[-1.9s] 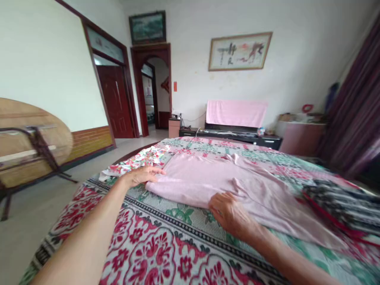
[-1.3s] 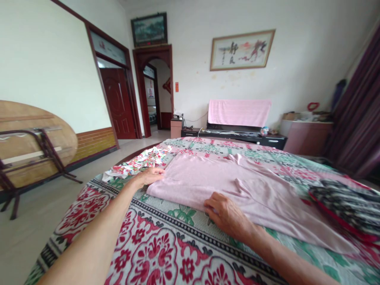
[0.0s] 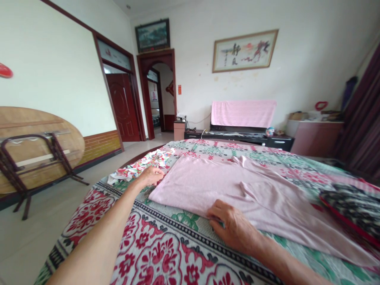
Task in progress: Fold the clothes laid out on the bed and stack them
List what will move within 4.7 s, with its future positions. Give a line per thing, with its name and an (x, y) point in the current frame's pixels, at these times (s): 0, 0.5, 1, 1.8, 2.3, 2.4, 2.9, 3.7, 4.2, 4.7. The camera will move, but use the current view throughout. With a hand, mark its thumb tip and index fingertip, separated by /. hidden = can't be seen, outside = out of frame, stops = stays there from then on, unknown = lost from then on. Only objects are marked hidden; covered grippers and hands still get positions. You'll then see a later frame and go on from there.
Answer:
pale pink T-shirt: (235, 188) (226, 188) (224, 189) (228, 190) (225, 189) (226, 189) (226, 188) (221, 187) stops
left hand: (162, 178)/(163, 177) (165, 180)/(167, 178) (183, 194)/(183, 186) (235, 209)/(234, 202) (236, 212)/(232, 200) (237, 214)/(232, 200) (237, 215)/(237, 202) stops
right hand: (215, 220)/(210, 224) (218, 221)/(210, 221) (281, 226)/(272, 226) (301, 242)/(289, 238) (306, 240)/(304, 246) (304, 242)/(302, 247) (274, 224)/(258, 213) (282, 223)/(274, 212) (340, 226)/(316, 215) (306, 223)/(290, 213)

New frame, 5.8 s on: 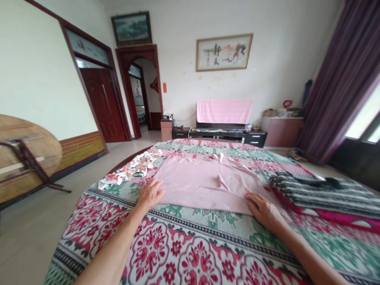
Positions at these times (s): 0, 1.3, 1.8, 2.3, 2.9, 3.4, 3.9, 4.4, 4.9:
pale pink T-shirt: (203, 184) (204, 180) (202, 191) (201, 199) stops
left hand: (163, 190)/(163, 183) (147, 188)/(156, 184) (136, 199)/(144, 204) unknown
right hand: (250, 202)/(244, 198) (265, 203)/(253, 203) (276, 226)/(271, 232) (276, 228)/(263, 228) (228, 215)/(219, 203) (245, 199)/(237, 197) (255, 202)/(255, 206) (258, 201)/(257, 205) (251, 198)/(246, 196)

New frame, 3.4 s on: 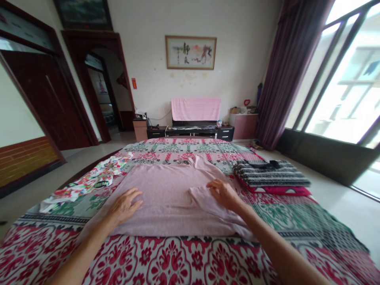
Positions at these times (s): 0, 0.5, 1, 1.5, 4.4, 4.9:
left hand: (141, 200)/(142, 194) (193, 205)/(198, 200) (194, 206)/(197, 198) (195, 204)/(196, 205) (139, 168)/(139, 168) (137, 169)/(139, 170)
right hand: (211, 190)/(205, 189) (221, 191)/(222, 194) (223, 189)/(223, 193) (218, 188)/(214, 186) (201, 162)/(202, 162) (204, 158)/(204, 157)

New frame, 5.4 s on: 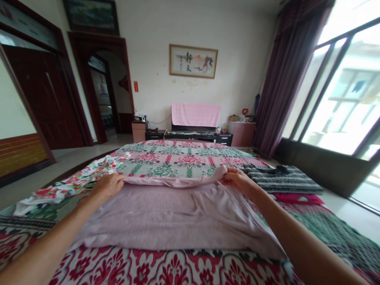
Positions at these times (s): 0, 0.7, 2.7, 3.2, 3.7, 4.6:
left hand: (121, 181)/(126, 180) (113, 194)/(120, 188) unknown
right hand: (223, 177)/(221, 174) (213, 190)/(212, 189) (198, 197)/(194, 194) (196, 201)/(191, 199) (195, 192)/(189, 191) (209, 177)/(205, 178)

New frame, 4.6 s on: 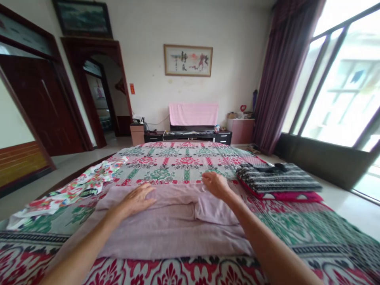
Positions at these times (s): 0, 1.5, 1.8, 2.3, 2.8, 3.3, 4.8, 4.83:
left hand: (154, 199)/(155, 189) (203, 186)/(207, 186) (210, 212)/(210, 209) (204, 215)/(207, 217) (205, 205)/(207, 203) (189, 194)/(193, 194) (200, 189)/(200, 189) (199, 189)/(199, 189)
right hand: (206, 179)/(202, 180) (230, 176)/(224, 173) (229, 186)/(223, 186) (234, 205)/(227, 204) (234, 186)/(228, 184) (225, 184)/(228, 187) (214, 189)/(219, 179) (215, 189)/(220, 180)

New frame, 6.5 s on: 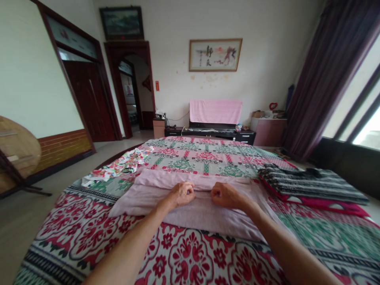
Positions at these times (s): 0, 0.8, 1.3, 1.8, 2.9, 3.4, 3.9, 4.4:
left hand: (192, 195)/(193, 198) (200, 199)/(204, 200) (202, 199)/(206, 200) (198, 192)/(201, 189) (139, 179)/(140, 177) (144, 185)/(146, 181) (181, 188)/(182, 189) (180, 186)/(181, 190)

